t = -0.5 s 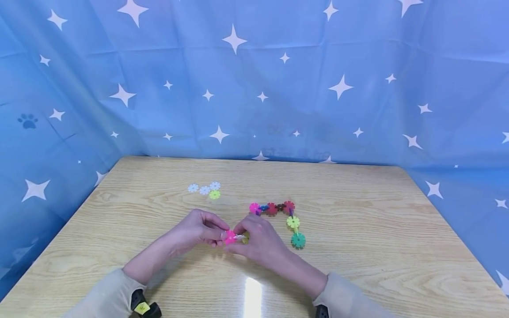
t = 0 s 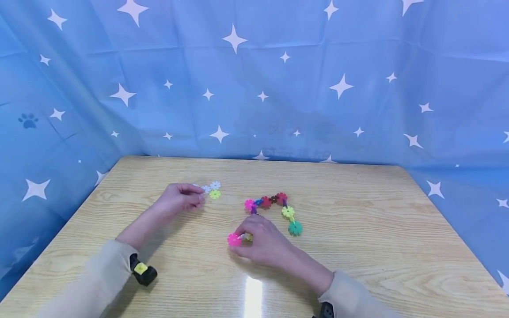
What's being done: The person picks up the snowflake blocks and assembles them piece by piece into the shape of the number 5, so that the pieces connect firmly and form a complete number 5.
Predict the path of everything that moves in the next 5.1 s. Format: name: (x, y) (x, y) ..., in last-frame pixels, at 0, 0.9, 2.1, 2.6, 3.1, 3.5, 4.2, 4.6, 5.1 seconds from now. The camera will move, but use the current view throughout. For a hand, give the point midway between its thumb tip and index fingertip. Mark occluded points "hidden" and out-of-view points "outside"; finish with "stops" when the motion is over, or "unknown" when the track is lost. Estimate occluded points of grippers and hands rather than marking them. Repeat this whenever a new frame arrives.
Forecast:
white snowflake block: (193, 189) (193, 190) (221, 236) (225, 234) (226, 239) (228, 238) (236, 238) (238, 247) (240, 241)
white snowflake block: (206, 189) (206, 189) (206, 189) (206, 189) (206, 189) (206, 189) (206, 189) (207, 189) (203, 204)
left hand: (209, 197) (202, 191) (226, 236) (230, 236) (230, 243) (232, 242) (223, 223) (210, 190) (212, 206)
right hand: (239, 245) (234, 244) (239, 243) (240, 244) (240, 247) (240, 245) (244, 240) (248, 247) (250, 240)

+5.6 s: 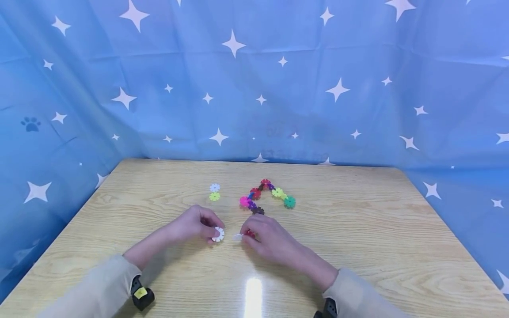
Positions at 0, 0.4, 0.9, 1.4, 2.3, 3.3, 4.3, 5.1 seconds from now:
white snowflake block: (218, 234) (223, 240) (227, 240) (227, 239) (225, 237) (227, 240) (238, 238) (242, 240)
left hand: (227, 232) (232, 237) (235, 238) (233, 236) (232, 234) (232, 236) (241, 235) (219, 197)

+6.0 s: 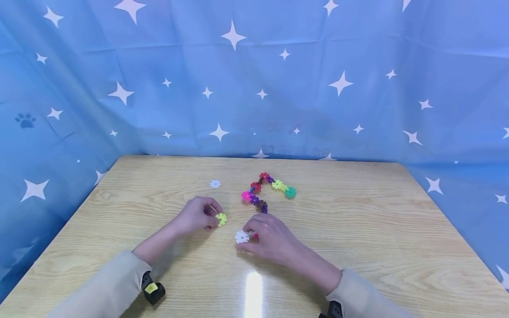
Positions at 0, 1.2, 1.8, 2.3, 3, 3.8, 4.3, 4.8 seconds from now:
yellow snowflake block: (221, 218) (233, 238) (235, 240) (236, 243) (240, 238) (242, 241) (243, 239) (241, 236)
white snowflake block: (215, 184) (215, 184) (215, 184) (215, 184) (215, 184) (216, 183) (210, 199) (221, 234)
left hand: (226, 220) (236, 241) (237, 244) (239, 246) (237, 223) (224, 184) (220, 202) (229, 232)

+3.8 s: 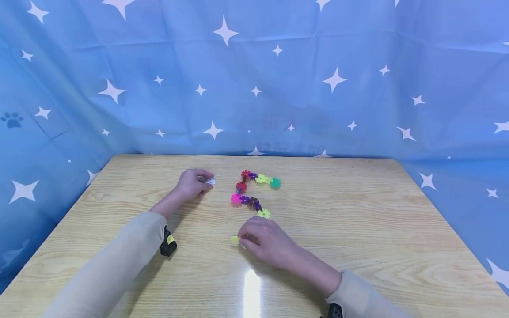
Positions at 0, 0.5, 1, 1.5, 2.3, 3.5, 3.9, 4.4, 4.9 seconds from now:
yellow snowflake block: (235, 239) (236, 237) (235, 235) (234, 235) (235, 240) (245, 246) (245, 246) (248, 248) (242, 239)
white snowflake block: (210, 182) (204, 198) (214, 232) (222, 236) (225, 241) (235, 247) (235, 248) (238, 250) (233, 238)
left hand: (218, 182) (214, 201) (223, 230) (229, 234) (234, 238) (236, 183) (243, 174) (247, 179) (244, 176)
right hand: (245, 241) (245, 239) (244, 237) (244, 237) (246, 241) (267, 239) (264, 247) (263, 251) (257, 244)

